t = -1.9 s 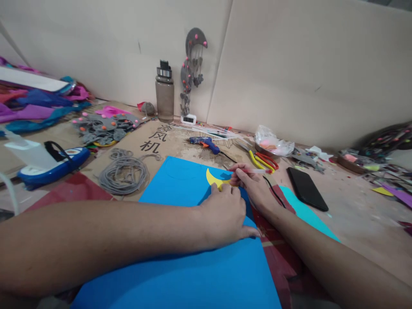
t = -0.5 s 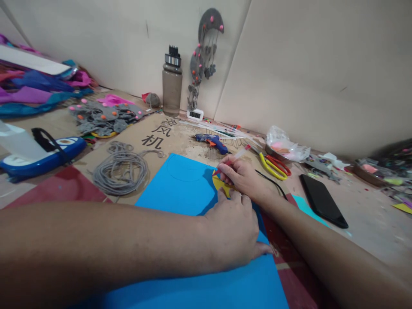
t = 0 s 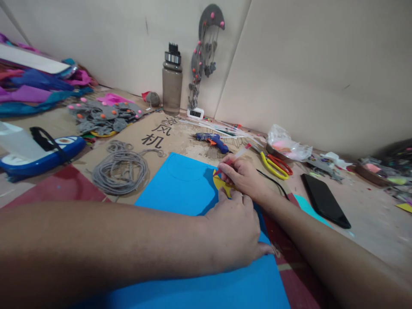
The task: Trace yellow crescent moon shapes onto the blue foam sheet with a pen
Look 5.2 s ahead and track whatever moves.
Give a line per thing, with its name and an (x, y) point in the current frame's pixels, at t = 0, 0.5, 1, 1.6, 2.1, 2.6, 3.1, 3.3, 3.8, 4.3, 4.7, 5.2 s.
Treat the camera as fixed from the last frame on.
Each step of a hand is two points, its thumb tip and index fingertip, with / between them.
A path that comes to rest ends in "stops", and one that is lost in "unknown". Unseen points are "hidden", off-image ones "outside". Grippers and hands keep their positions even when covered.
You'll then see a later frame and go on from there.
red and clear pen: (232, 161) (232, 161) (231, 162) (230, 164) (233, 161) (268, 174) (274, 174) (274, 175) (269, 177) (268, 175) (249, 177) (240, 177)
yellow crescent moon template: (221, 186) (221, 186) (221, 186) (221, 186) (222, 186) (224, 186) (242, 194) (229, 191) (230, 191) (231, 191) (224, 189) (223, 189)
left hand: (276, 249)/(246, 210) (276, 249)/(246, 209) (276, 249)/(246, 208) (276, 248)/(245, 207) (275, 249)/(246, 209) (272, 249)/(244, 211) (241, 192)/(240, 196) (223, 180)/(227, 183) (222, 187)/(224, 184) (221, 189)/(224, 183) (219, 181)/(223, 184) (218, 181)/(221, 183)
right hand: (218, 164)/(220, 172) (218, 165)/(220, 174) (218, 167)/(220, 175) (218, 170)/(220, 178) (221, 164)/(223, 171) (252, 171)/(250, 174) (255, 170)/(253, 174) (255, 171)/(254, 175) (256, 171)/(254, 174) (249, 173)/(245, 176) (229, 176)/(228, 181) (223, 179)/(220, 182)

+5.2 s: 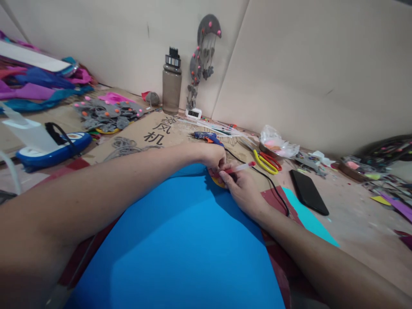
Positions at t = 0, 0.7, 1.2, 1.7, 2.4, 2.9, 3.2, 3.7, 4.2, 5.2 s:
red and clear pen: (234, 169) (234, 170) (235, 172) (238, 173) (244, 175) (247, 177) (250, 177) (253, 177) (252, 177) (258, 177)
yellow crescent moon template: (219, 182) (218, 182) (218, 182) (218, 182) (219, 183) (220, 183) (222, 183) (224, 183) (223, 183) (228, 184)
left hand: (215, 175)/(217, 176) (214, 176)/(218, 176) (216, 178)/(220, 178) (217, 178)/(218, 177) (220, 182)/(217, 178) (221, 184)/(218, 179) (221, 183)/(218, 178) (220, 182)/(220, 178) (225, 183)/(233, 184) (222, 181)/(230, 186)
right hand: (219, 171)/(217, 174) (219, 172)/(217, 177) (221, 174)/(221, 181) (224, 176)/(223, 183) (227, 178)/(227, 186) (231, 180)/(231, 190) (234, 180)/(234, 190) (237, 181)/(238, 191) (237, 180)/(238, 192) (245, 181)/(246, 190)

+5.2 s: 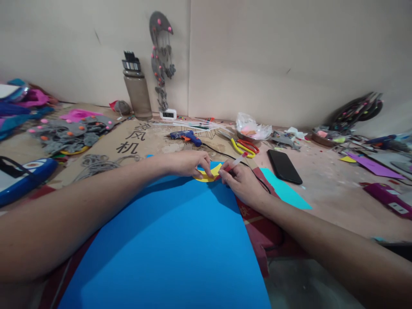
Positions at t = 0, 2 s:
red and clear pen: (230, 165) (235, 155)
right hand: (220, 171)/(222, 179) (227, 157)/(227, 161)

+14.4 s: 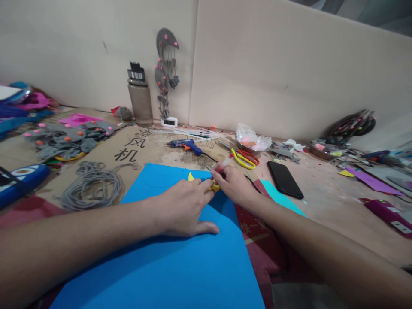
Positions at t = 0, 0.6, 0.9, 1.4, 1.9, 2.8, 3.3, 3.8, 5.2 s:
red and clear pen: (223, 166) (220, 166) (216, 166) (210, 163) (208, 163) (204, 159) stops
yellow crescent moon template: (210, 186) (206, 185) (201, 183) (199, 183) (198, 182) stops
left hand: (221, 232)/(215, 195) (222, 240)/(212, 198) (223, 246)/(210, 201) stops
right hand: (213, 172)/(213, 178) (210, 172)/(211, 178) (207, 171)/(207, 177) (202, 170)/(202, 176) (199, 169)/(200, 175) (195, 165)/(196, 171) (195, 163)/(195, 170) (194, 162)/(194, 169) (194, 161)/(194, 167)

